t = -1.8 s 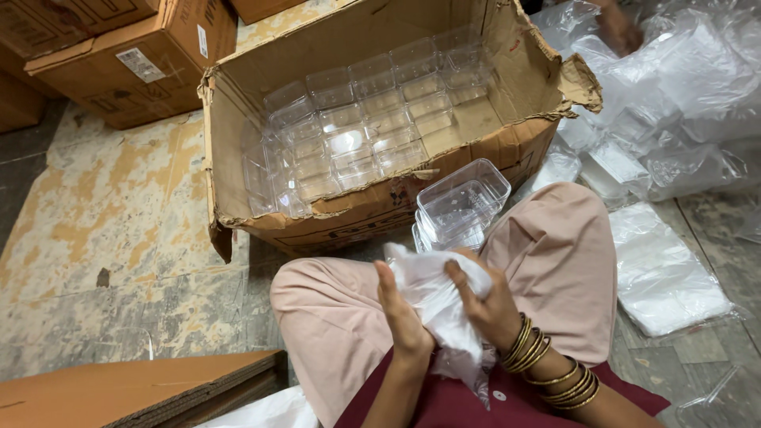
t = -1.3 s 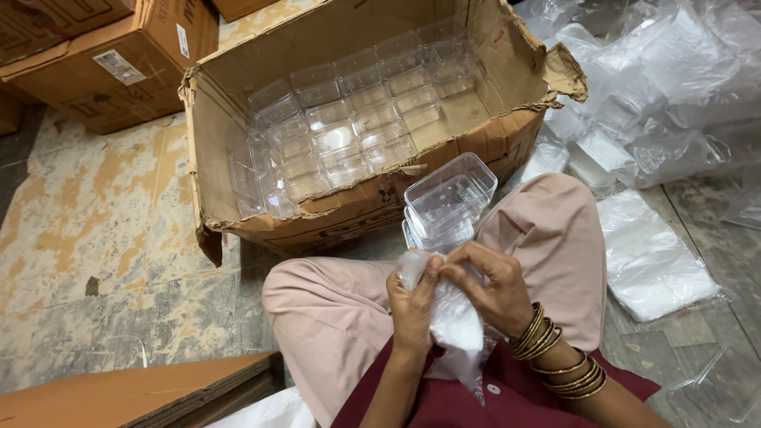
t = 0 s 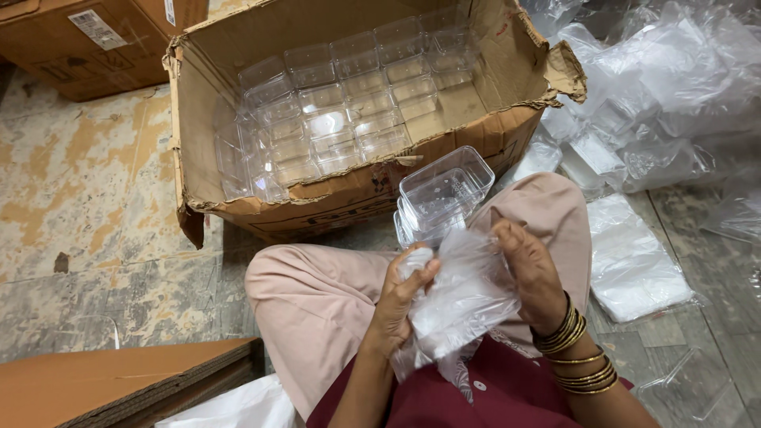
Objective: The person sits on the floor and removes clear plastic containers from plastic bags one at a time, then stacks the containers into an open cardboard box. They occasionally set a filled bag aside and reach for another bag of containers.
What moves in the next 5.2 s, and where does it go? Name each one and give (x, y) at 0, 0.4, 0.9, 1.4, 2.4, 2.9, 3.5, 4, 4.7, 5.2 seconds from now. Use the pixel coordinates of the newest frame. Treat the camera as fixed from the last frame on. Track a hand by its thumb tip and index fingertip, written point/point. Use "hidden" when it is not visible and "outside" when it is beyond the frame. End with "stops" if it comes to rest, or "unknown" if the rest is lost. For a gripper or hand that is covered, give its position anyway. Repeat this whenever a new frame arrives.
bunch of white plastic bags: (442, 311) (439, 304) (436, 303) (463, 223) (483, 284) (471, 325) (466, 312) (454, 277) (457, 291) (453, 294)
clear plastic container: (446, 185) (446, 185) (446, 185) (446, 185) (520, 260) (489, 285) (653, 74) hidden hidden hidden
thin clear plastic bag: (471, 279) (458, 281) (455, 282) (483, 249) (511, 279) (488, 293) (654, 69) hidden hidden hidden
left hand: (437, 268)/(438, 261) (438, 258)/(439, 247) (435, 264)/(436, 263) (463, 236)/(458, 215) (491, 227)/(491, 225) (492, 260)/(495, 262) (458, 273)/(468, 276) (445, 240)/(445, 241) (446, 243)/(448, 237) (440, 240)/(441, 237)
right hand: (502, 234)/(486, 244) (479, 245)/(469, 245) (476, 246)/(468, 247) (515, 224)/(508, 189) (567, 246)/(556, 228) (544, 287)/(534, 273) (668, 88)/(687, 70) (548, 186)/(539, 169) (466, 252)/(463, 256) (465, 252)/(458, 251)

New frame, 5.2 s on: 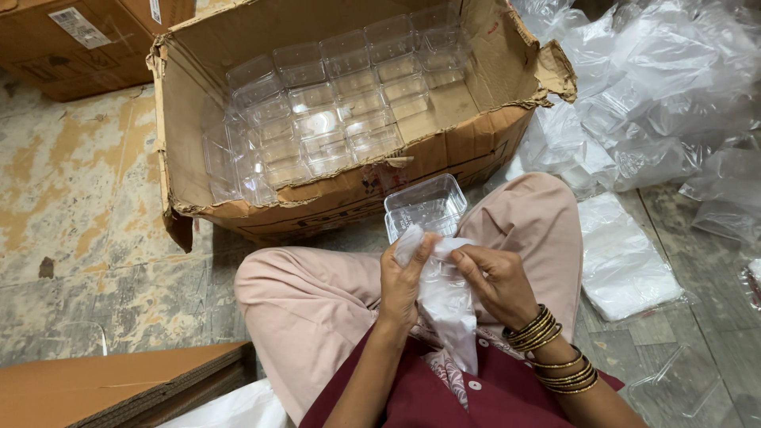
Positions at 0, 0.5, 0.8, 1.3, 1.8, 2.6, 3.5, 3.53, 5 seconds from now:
bunch of white plastic bags: (445, 297) (446, 299) (447, 300) (448, 303) (445, 305) (439, 331) (447, 271) (452, 274) (453, 291)
clear plastic container: (426, 208) (426, 208) (426, 208) (426, 208) (426, 208) (426, 208) (489, 200) (497, 206) (562, 193)
thin clear plastic bag: hidden hidden hidden hidden hidden (483, 285) (470, 250) (475, 253) (562, 199)
left hand: (431, 243)/(432, 240) (436, 250)/(435, 239) (432, 250)/(433, 240) (435, 251)/(436, 250) (435, 251)/(432, 243) (448, 286)/(457, 276) (456, 211)/(451, 191) (460, 214)/(457, 197) (460, 257)/(468, 256)
right hand: (456, 255)/(449, 254) (453, 255)/(449, 251) (455, 257)/(451, 249) (455, 256)/(454, 255) (447, 263)/(448, 263) (520, 240)/(504, 225) (520, 230)/(521, 195) (526, 236)/(528, 193) (625, 218)/(616, 226)

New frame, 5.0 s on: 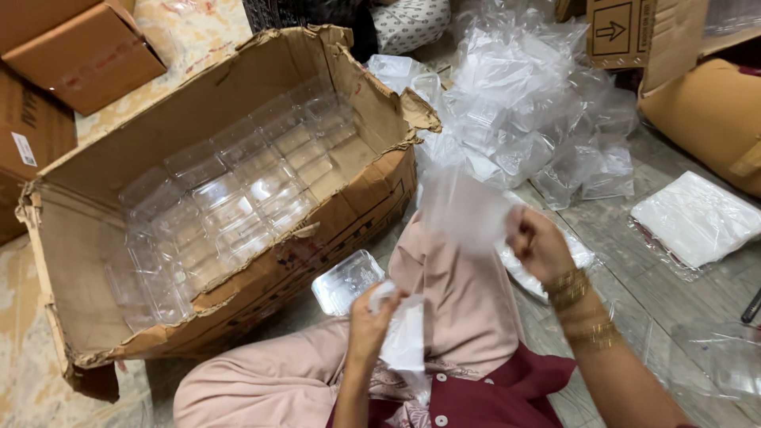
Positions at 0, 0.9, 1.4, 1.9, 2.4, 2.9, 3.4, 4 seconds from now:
bunch of white plastic bags: (402, 333) (386, 336) (383, 337) (383, 340) (384, 341) (381, 367) (342, 310) (354, 329)
thin clear plastic bag: hidden hidden hidden hidden (392, 321) (404, 319) (366, 290) (365, 296)
left hand: (396, 297)/(404, 293) (358, 288)/(358, 284) (355, 288)/(357, 284) (360, 291)/(362, 286) (359, 292)/(361, 288) (370, 318)/(379, 308) (349, 288)/(338, 264) (345, 287)/(337, 262)
right hand: (520, 211)/(516, 220) (378, 280)/(381, 286) (380, 288)/(377, 297) (384, 285)/(386, 290) (381, 288)/(379, 287) (415, 252)/(407, 263) (397, 280)/(386, 251) (404, 274)/(394, 257)

